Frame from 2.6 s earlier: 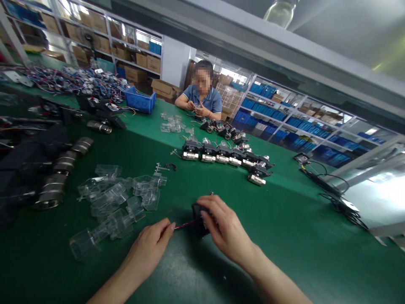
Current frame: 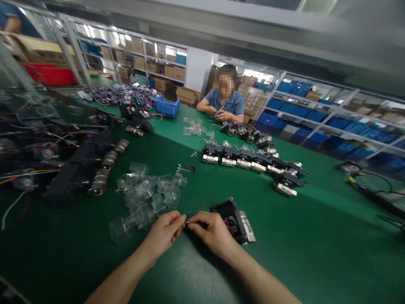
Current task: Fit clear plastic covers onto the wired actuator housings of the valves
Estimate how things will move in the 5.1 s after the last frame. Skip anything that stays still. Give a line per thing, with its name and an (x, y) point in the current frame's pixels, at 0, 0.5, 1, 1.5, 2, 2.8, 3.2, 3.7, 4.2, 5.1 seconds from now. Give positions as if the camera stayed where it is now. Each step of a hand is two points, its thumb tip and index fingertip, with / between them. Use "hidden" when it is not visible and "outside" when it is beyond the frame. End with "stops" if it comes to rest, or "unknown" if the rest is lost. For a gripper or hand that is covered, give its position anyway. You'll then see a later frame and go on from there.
left hand: (190, 213)/(182, 227) (189, 220)/(187, 228) (189, 211)/(182, 227) (189, 220)/(183, 221) (186, 221)/(181, 230) (187, 219)/(177, 227) (187, 217)/(177, 224) (189, 216)/(179, 225) (188, 219)/(182, 224) (190, 221)/(183, 236)
right hand: (188, 224)/(184, 227) (192, 220)/(193, 227) (189, 223)/(184, 224) (191, 219)/(186, 221) (190, 224)/(189, 229) (192, 223)/(189, 229) (193, 220)/(188, 227) (190, 223)/(186, 226) (192, 222)/(189, 227) (189, 225)/(189, 229)

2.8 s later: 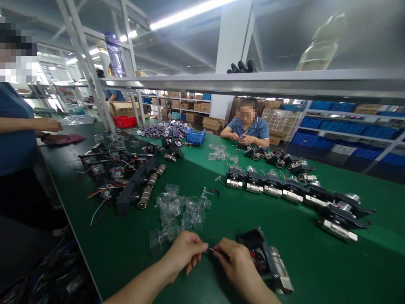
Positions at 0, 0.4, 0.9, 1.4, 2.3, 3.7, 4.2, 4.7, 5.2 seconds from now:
clear plastic cover: hidden hidden hidden hidden hidden (205, 206) (204, 212) (193, 227) (196, 232)
left hand: (212, 242)/(203, 250) (212, 240)/(202, 247) (213, 239)/(204, 248) (213, 243)/(207, 248) (215, 245)/(207, 261) (205, 208)/(208, 193) (207, 200)/(204, 194) (192, 236)/(187, 217) (197, 237)/(194, 229)

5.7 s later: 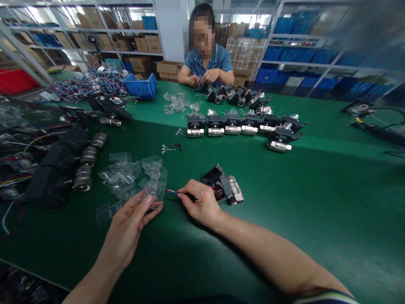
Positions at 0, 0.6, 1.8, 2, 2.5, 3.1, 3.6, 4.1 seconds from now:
clear plastic cover: (156, 187) (164, 200) (167, 202) stops
left hand: (153, 196)/(155, 193) (159, 200)/(163, 194) (163, 202)/(167, 197) (164, 202)/(169, 198) (162, 205)/(167, 198) (168, 205)/(170, 200) stops

